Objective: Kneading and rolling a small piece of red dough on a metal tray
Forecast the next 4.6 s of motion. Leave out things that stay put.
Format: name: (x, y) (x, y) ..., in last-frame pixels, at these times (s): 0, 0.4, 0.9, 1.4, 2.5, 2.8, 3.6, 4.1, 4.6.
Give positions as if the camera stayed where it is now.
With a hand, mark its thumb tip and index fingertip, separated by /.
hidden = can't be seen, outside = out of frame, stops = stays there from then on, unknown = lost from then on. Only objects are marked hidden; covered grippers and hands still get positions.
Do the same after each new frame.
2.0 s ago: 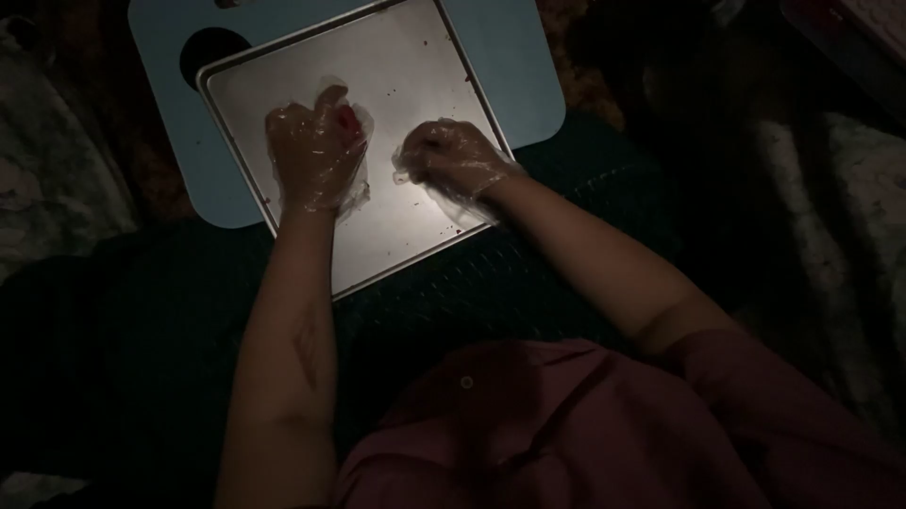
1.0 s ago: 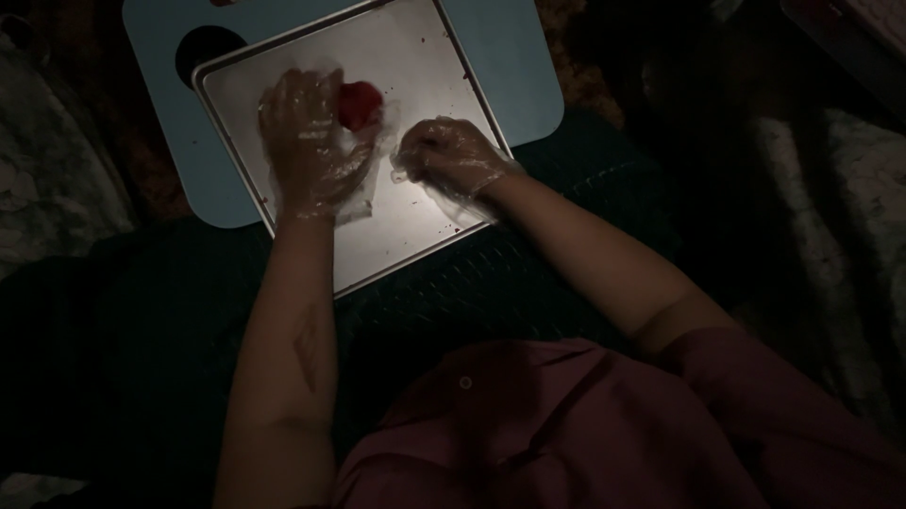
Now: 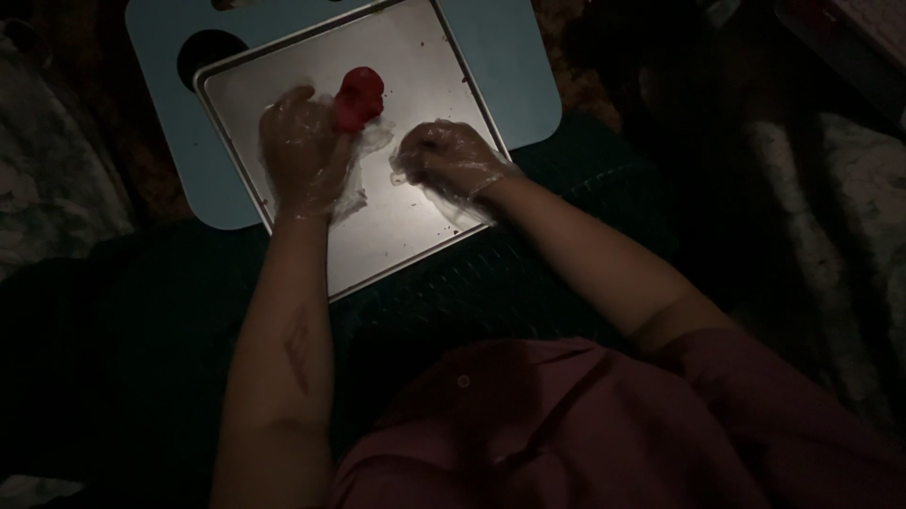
small lump of red dough: (357, 100) (367, 131) (376, 145) (370, 141) stops
left hand: (347, 127)/(334, 107) (386, 137)/(379, 111) (414, 155)/(382, 111) (389, 143)/(374, 120) (388, 137)/(372, 102) (385, 141)/(375, 118) (383, 142)/(366, 117) (383, 141)/(370, 119) (380, 138)/(373, 123)
right hand: (407, 159)/(403, 155) (418, 162)/(402, 157) (416, 159)/(407, 152) (425, 154)/(413, 125) (422, 163)/(402, 141) stops

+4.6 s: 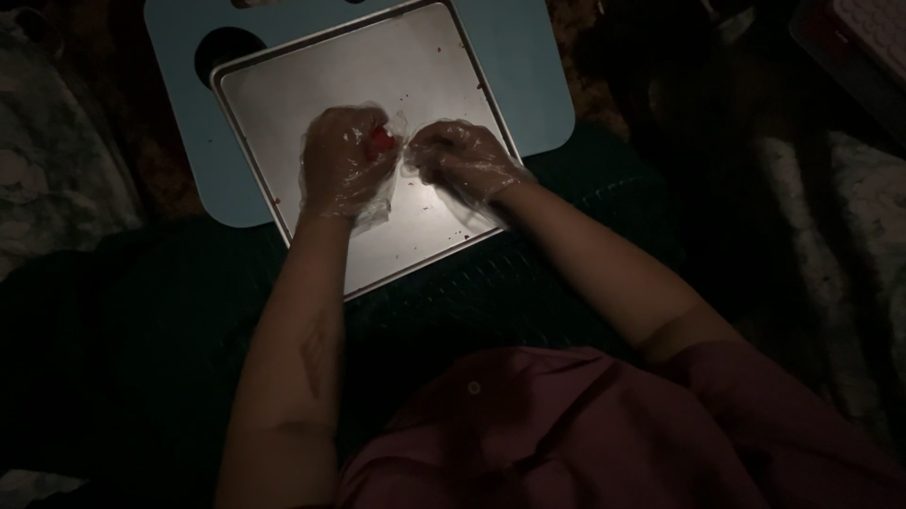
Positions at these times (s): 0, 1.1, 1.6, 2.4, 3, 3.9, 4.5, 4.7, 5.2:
small lump of red dough: (378, 141) (374, 136) (391, 141) (387, 153) (389, 154) (385, 149) (387, 155) (392, 154) (397, 145)
left hand: (391, 140)/(385, 124) (390, 130)/(374, 133) (415, 128)/(388, 138) (390, 157)/(389, 131) (403, 144)/(393, 122) (385, 137)/(375, 124) (388, 164)/(383, 134) (397, 154)/(387, 145) (413, 129)/(391, 161)

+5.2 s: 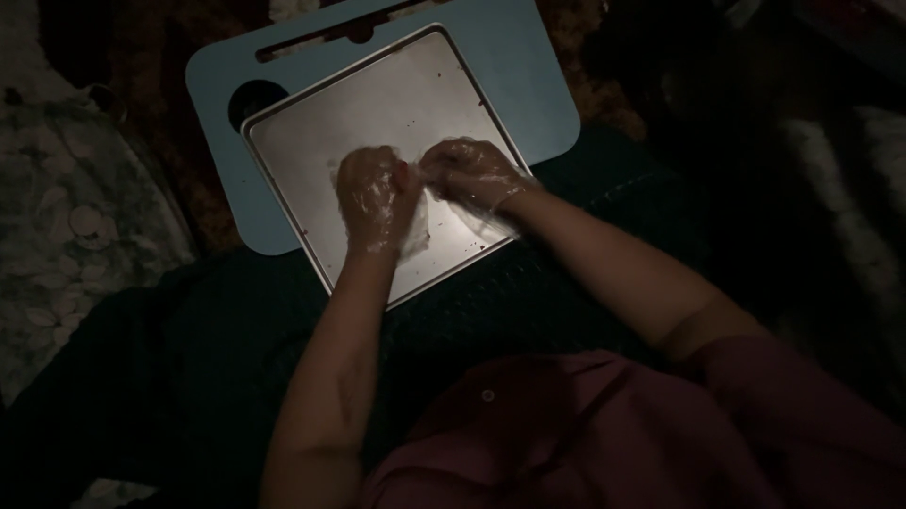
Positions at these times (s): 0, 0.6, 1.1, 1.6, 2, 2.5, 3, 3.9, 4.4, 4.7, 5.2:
small lump of red dough: (399, 174) (398, 176) (393, 167) (387, 156) (364, 164) (367, 153) (370, 138) (383, 158) (386, 136) (386, 145) (381, 144)
left hand: (414, 157)/(394, 190) (400, 168)/(403, 158) (415, 160)/(401, 185) (386, 148)/(381, 163) (380, 152)/(353, 133) (368, 147)/(369, 171) (391, 137)/(362, 114) (396, 144)/(375, 150) (395, 140)/(373, 118) (403, 149)/(390, 129) (382, 144)/(378, 140)

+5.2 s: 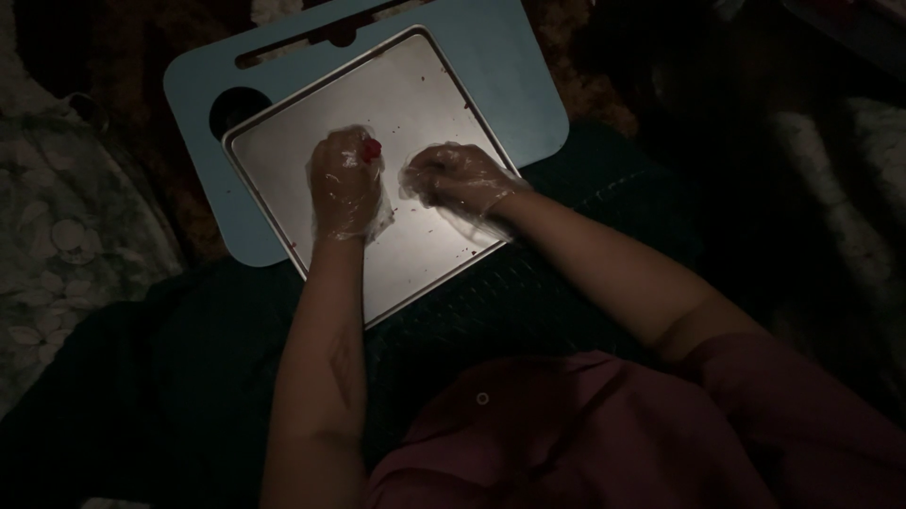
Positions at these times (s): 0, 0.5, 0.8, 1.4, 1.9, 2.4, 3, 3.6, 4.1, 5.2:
small lump of red dough: (368, 150) (351, 155) (353, 158) (359, 164) (363, 168) (362, 154) (366, 155) (367, 152) hidden hidden
left hand: (368, 150)/(365, 146) (361, 143)/(342, 124) (367, 148)/(378, 124) (390, 167)/(371, 188) (377, 156)/(364, 134) (369, 143)/(351, 115) (371, 153)/(368, 128) (375, 150)/(370, 119) (377, 154)/(375, 135) (383, 160)/(369, 171)

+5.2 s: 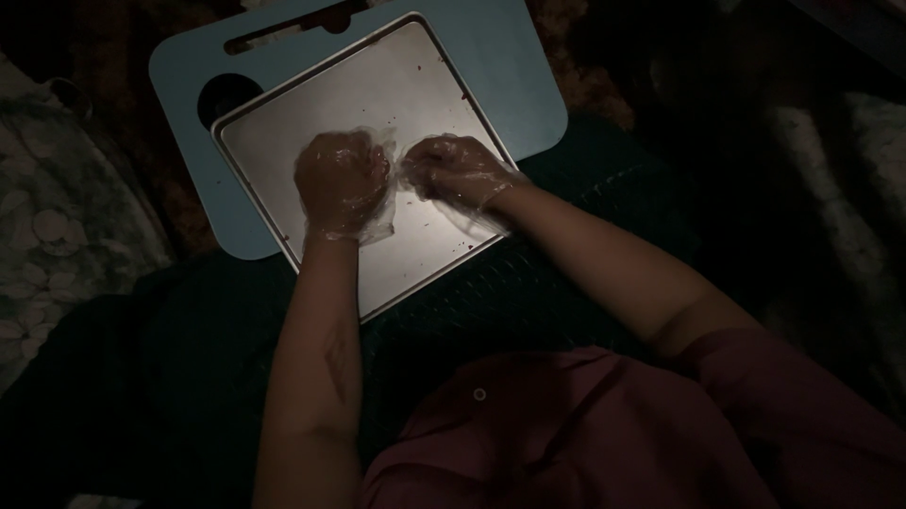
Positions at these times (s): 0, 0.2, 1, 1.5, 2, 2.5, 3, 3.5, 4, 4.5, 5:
left hand: (378, 152)/(363, 163) (372, 152)/(357, 171) (383, 153)/(328, 125) (345, 145)/(345, 137) (346, 146)/(350, 175) (360, 136)/(349, 177) (349, 154)/(352, 175) stops

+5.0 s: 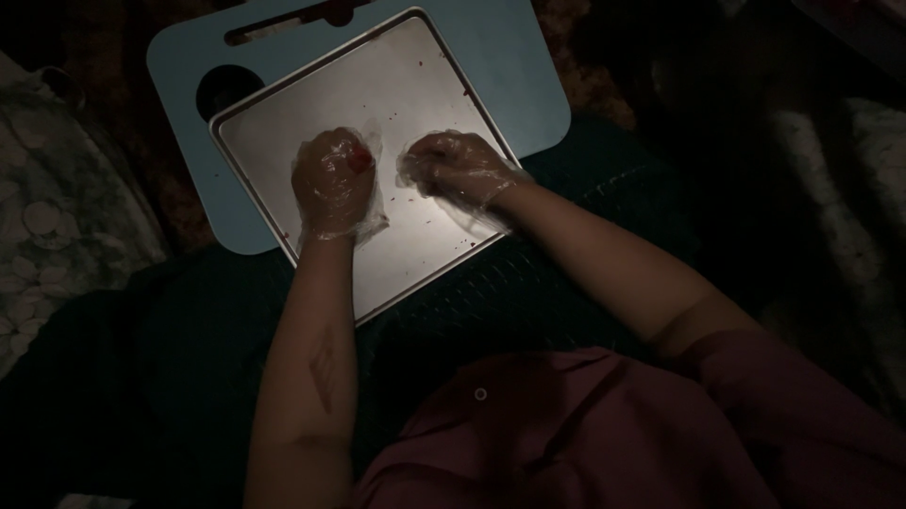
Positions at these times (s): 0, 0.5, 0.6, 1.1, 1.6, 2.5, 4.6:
small lump of red dough: (358, 157) (361, 158) (359, 158) (360, 160) (344, 171) (412, 170) hidden
left hand: (346, 148)/(350, 169) (346, 148)/(349, 170) (347, 148)/(349, 170) (364, 146)/(351, 167) (213, 147)/(268, 98) (234, 122)/(288, 84) (258, 125)/(299, 105)
right hand: (415, 172)/(406, 162) (412, 169)/(407, 160) (413, 170)/(406, 161) (413, 174)/(404, 164) (394, 163)/(391, 158) (390, 169)/(403, 185) (434, 134)/(405, 142)

